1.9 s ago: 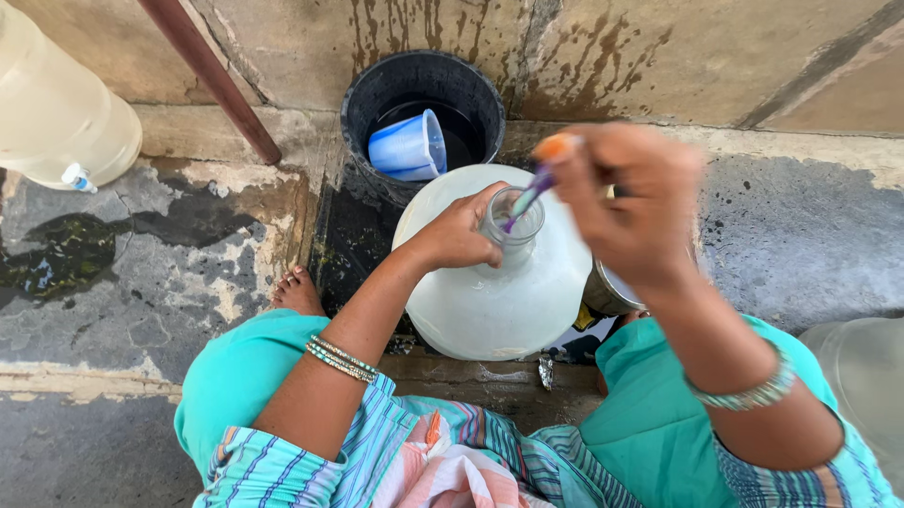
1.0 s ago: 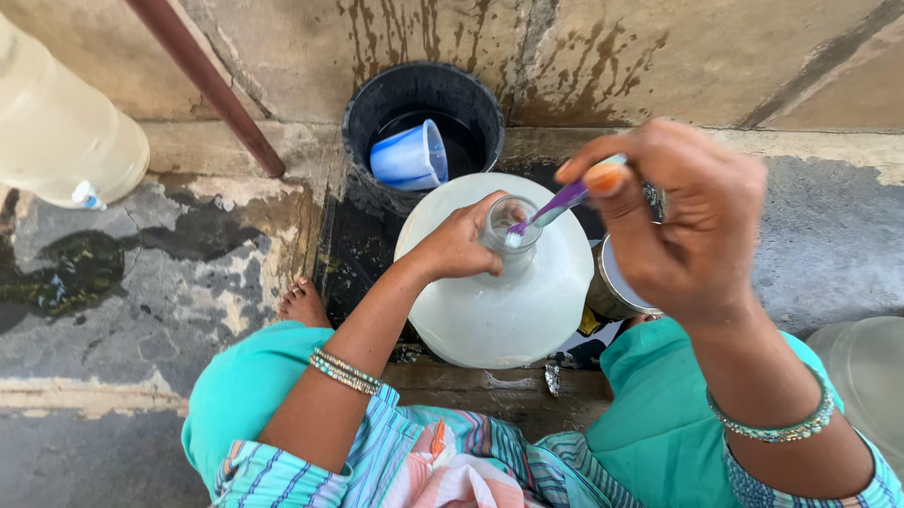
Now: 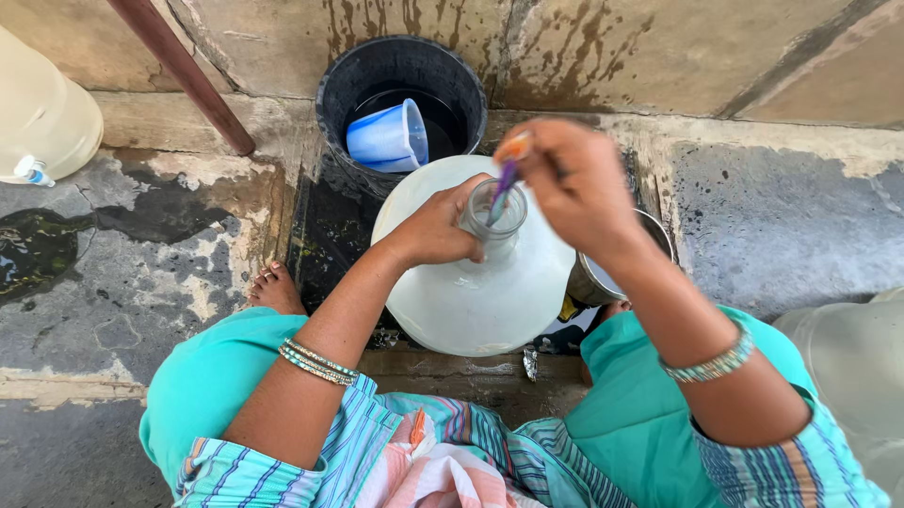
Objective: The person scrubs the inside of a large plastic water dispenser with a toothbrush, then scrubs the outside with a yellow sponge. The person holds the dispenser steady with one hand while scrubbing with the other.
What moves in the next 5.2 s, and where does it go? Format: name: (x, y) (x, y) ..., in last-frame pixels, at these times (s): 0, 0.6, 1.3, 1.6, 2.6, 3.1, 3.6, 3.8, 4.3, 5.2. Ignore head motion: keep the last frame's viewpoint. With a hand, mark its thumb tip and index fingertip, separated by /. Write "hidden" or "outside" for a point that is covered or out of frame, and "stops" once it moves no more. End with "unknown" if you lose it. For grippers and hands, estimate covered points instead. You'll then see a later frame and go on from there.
purple and teal toothbrush: (504, 185) (494, 188) (534, 173) (506, 200) (498, 204) (502, 198) (499, 201) (557, 185) (550, 174) (536, 177)
left hand: (480, 259)/(504, 194) (482, 257)/(504, 183) (482, 264)/(509, 201) (481, 264)/(508, 194) (481, 260)/(502, 182) (481, 257)/(504, 181) (486, 256)/(501, 183) (477, 254)/(499, 190) (512, 258)/(495, 183) (491, 265)/(522, 198)
right hand: (527, 149)/(513, 156) (502, 139)/(495, 162) (569, 97)/(547, 124) (531, 158)/(521, 165) (514, 162)/(514, 171) (513, 157)/(506, 169) (501, 158)/(501, 174) (616, 132)/(583, 150) (589, 117)/(565, 137) (585, 104)/(578, 109)

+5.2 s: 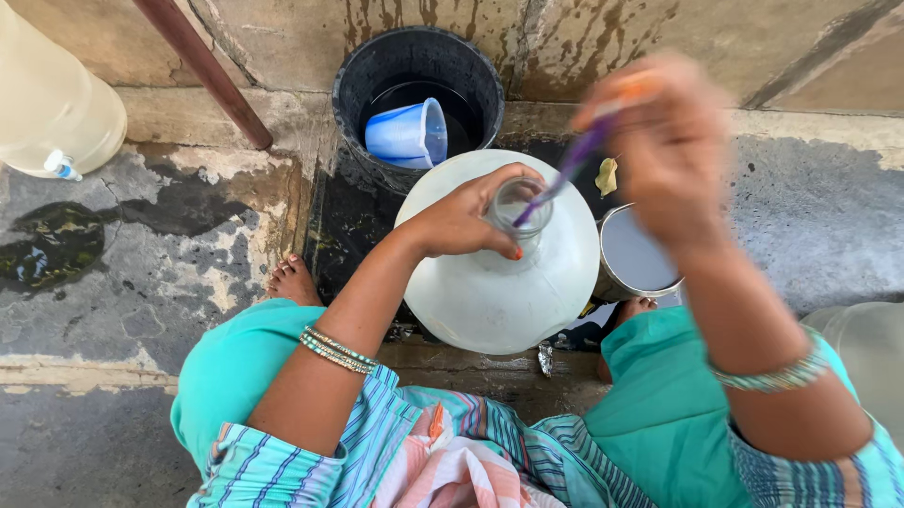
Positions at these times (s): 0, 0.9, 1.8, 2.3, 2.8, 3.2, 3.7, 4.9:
purple and teal toothbrush: (568, 168) (552, 163) (529, 180) (536, 181) (532, 200) (527, 198) (535, 177) (548, 176)
left hand: (512, 258)/(545, 190) (500, 250)/(541, 186) (500, 250)/(544, 188) (495, 253)/(533, 184) (522, 251)/(537, 172) (535, 249)/(537, 171) (520, 253)/(539, 177) (519, 249)/(519, 180)
right hand: (622, 91)/(615, 97) (577, 110)/(571, 119) (539, 132)/(542, 158) (544, 133)/(540, 160) (524, 156)/(526, 181) (527, 151)/(525, 173) (556, 127)/(545, 142) (591, 129)/(575, 137)

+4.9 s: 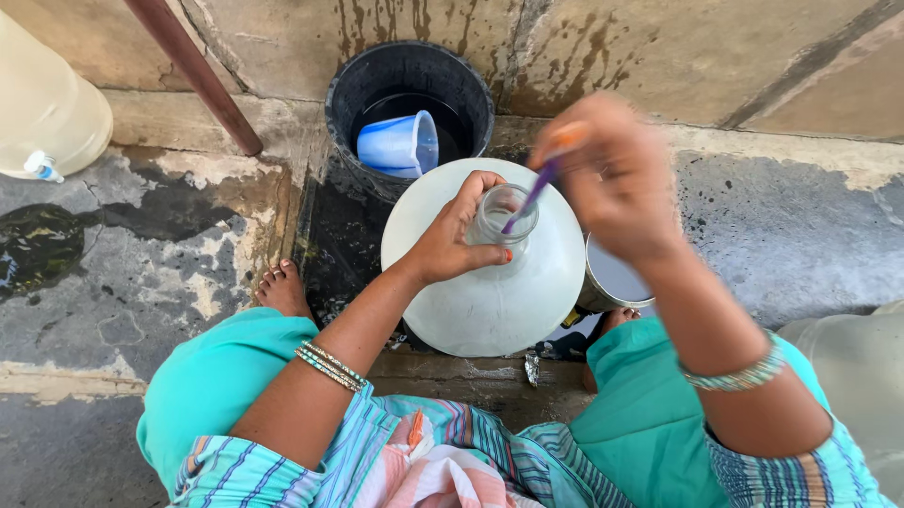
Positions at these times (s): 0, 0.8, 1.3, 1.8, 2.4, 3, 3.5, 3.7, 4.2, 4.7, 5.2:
large translucent plastic water jug: (483, 260) (485, 271) (489, 275) (491, 276) (492, 274) (492, 273) (491, 272) (495, 275) stops
purple and teal toothbrush: (535, 190) (538, 206) (527, 214) (515, 218) (534, 200) (591, 194) (589, 199) (564, 208) (560, 212) (581, 205) (577, 203)
left hand: (508, 260)/(508, 193) (508, 274)/(523, 201) (510, 279)/(529, 218) (509, 280)/(531, 213) (510, 280)/(530, 216) (509, 280)/(531, 221) (508, 280)/(528, 213) (520, 279)/(523, 197) (509, 291)/(533, 224) stops
right hand: (575, 147)/(560, 154) (572, 150)/(554, 168) (551, 154)/(541, 171) (525, 165)/(529, 188) (550, 147)/(535, 168) (649, 136)/(626, 159) (669, 129)/(629, 166) (590, 158)/(579, 176) (595, 150)/(578, 172) (644, 151)/(614, 174) (606, 143)/(591, 166)

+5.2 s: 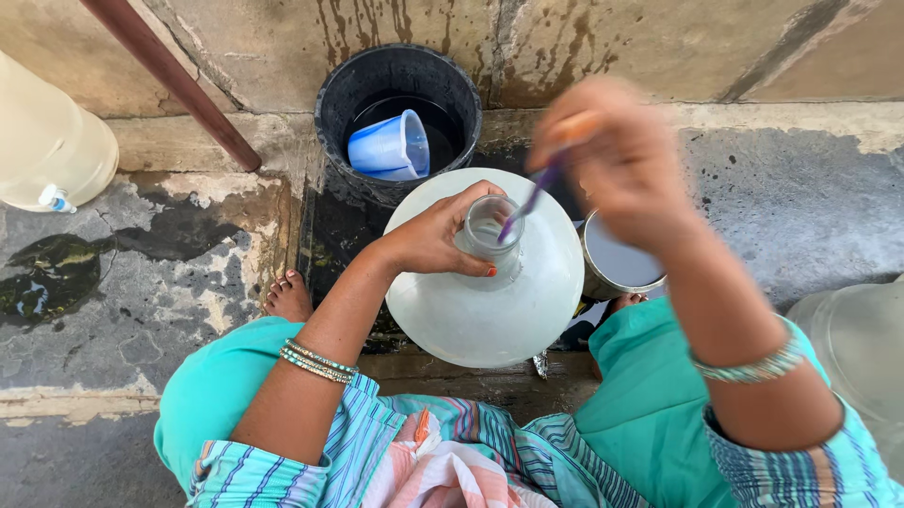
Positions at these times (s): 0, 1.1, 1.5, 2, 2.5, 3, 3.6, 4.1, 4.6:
large translucent plastic water jug: (483, 270) (478, 263) (477, 259) (478, 259) (481, 258) (471, 255) (468, 253) (472, 249) (466, 261)
purple and teal toothbrush: (537, 190) (493, 205) (553, 176) (534, 186) (525, 193) (511, 197) (485, 211) (491, 214) (623, 206)
left hand: (489, 279)/(509, 212) (487, 263)/(501, 176) (483, 263)/(507, 196) (484, 264)/(509, 196) (482, 266)/(507, 202) (479, 262)/(503, 200) (479, 259)/(497, 172) (479, 256)/(498, 171) (487, 258)/(495, 171)
right hand: (558, 129)/(546, 153) (500, 159)/(495, 179) (610, 111)/(585, 143) (573, 123)/(561, 151) (581, 159)/(551, 163) (539, 154)/(530, 167) (478, 183)/(471, 181) (483, 192)/(481, 188) (648, 192)/(627, 185)

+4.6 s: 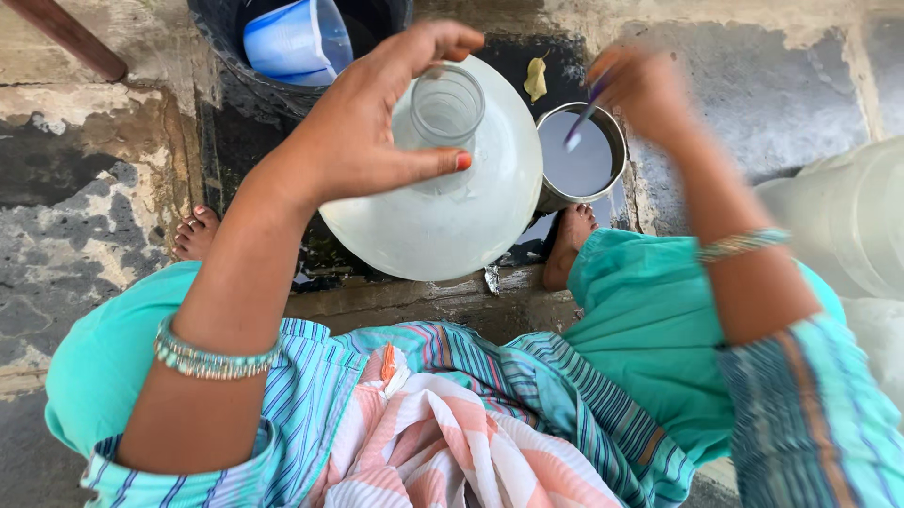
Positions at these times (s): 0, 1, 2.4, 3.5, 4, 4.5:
large translucent plastic water jug: (432, 172) (437, 87) (375, 152) (384, 170) (389, 144) (401, 140)
purple and teal toothbrush: (588, 107) (571, 169) stops
yellow sponge: hidden hidden (414, 103) (385, 33) (347, 145) (504, 127)
left hand: (457, 167)/(464, 48) (426, 116)/(464, 37) (320, 65)/(296, 52) (302, 57)/(284, 59) (299, 38)/(279, 39) (283, 45)/(263, 44)
right hand: (616, 89)/(595, 80) (503, 220)/(514, 206) (403, 192)/(420, 120) (399, 9)/(380, 32) (336, 267)/(344, 162) (527, 112)/(496, 113)

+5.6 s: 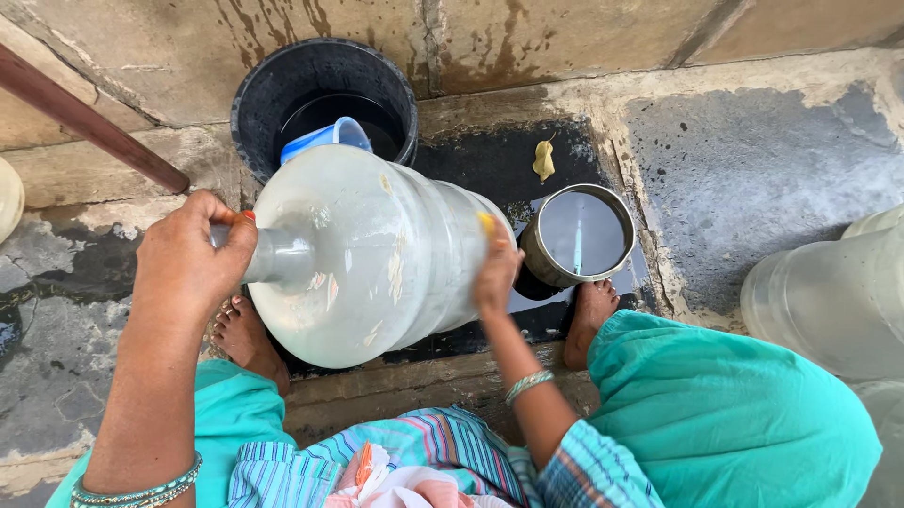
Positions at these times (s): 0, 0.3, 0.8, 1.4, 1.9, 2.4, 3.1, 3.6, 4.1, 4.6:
large translucent plastic water jug: (374, 258) (373, 266) (368, 278) (361, 275) (339, 277) (338, 273) (342, 280) (342, 267) (341, 264) (361, 266)
yellow sponge: (487, 224) (521, 268) (494, 236) (449, 214) (346, 179) (405, 199) (482, 250) (457, 231) (357, 258) hidden
left hand: (249, 226)/(228, 227) (229, 208)/(212, 223) (230, 225)/(210, 231) (226, 227)/(196, 233) (226, 209)/(204, 208) (224, 198)/(212, 198) (238, 217)/(223, 216) (215, 221)/(198, 219) (202, 216)/(185, 220) (223, 209)/(195, 230)
right hand: (504, 239)/(493, 218) (538, 250)/(508, 261) (520, 210)/(491, 223) (459, 227)/(461, 211) (359, 194)/(351, 165) (419, 202)/(425, 175) (507, 224)/(468, 234) (471, 242)/(469, 220) (381, 333)/(369, 252) (542, 263)/(499, 266)

